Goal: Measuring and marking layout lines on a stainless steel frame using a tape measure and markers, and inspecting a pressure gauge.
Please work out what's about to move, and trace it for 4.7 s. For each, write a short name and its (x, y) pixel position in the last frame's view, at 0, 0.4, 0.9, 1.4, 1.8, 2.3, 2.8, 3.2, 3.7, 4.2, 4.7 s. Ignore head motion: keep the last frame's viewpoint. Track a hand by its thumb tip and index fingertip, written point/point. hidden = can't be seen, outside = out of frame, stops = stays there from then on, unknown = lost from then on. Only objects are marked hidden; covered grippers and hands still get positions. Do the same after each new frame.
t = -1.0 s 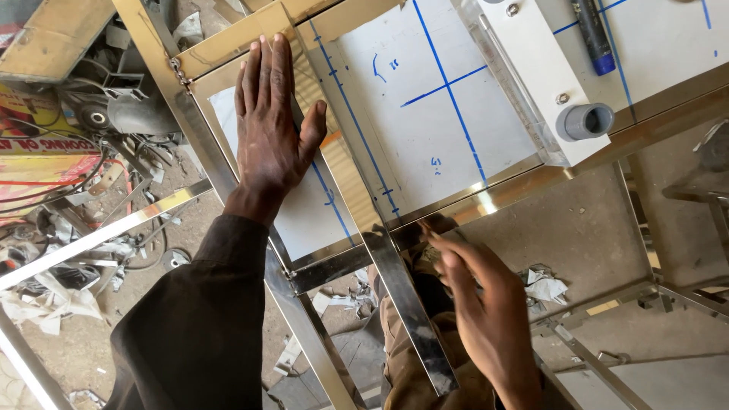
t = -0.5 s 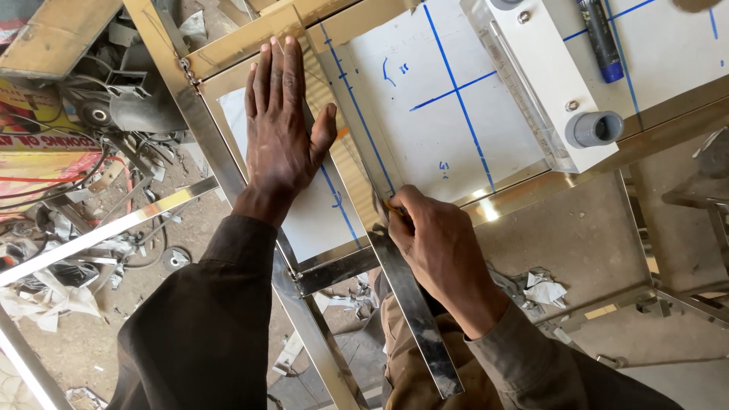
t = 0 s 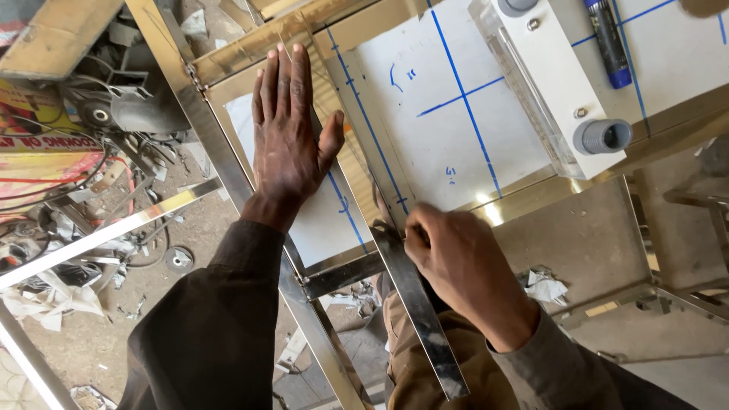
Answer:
small orange marking tool: (375, 146) (351, 85) (345, 88) (359, 101) (371, 112) (386, 126) (362, 100) (342, 78) hidden hidden hidden
right hand: (408, 239)/(410, 234) (354, 85)/(354, 82) (346, 91)/(346, 85) (344, 79)/(346, 89) (349, 81)/(350, 87) (391, 133)/(381, 126) (403, 238)/(407, 243) (349, 77)/(345, 79) (400, 228)/(404, 235) (391, 208)/(394, 214) (340, 65)/(338, 73)

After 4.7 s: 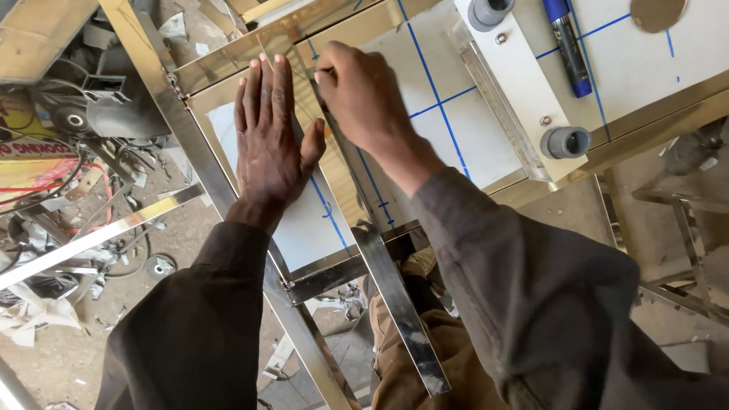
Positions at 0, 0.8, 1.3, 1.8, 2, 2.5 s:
shiny flat steel strip: (357, 211) (361, 228) (377, 204) (391, 220) (296, 377) (283, 338)
small orange marking tool: hidden (423, 280) hidden hidden hidden (570, 365)
left hand: (319, 118)/(281, 61) (314, 120)/(276, 64) (314, 188)/(263, 141) (181, 369)/(184, 285) (56, 392)/(205, 261) (212, 279)/(253, 279)
right hand: (322, 71)/(320, 79) (413, 309)/(418, 284) (482, 398)/(465, 341) outside outside outside/(553, 374)

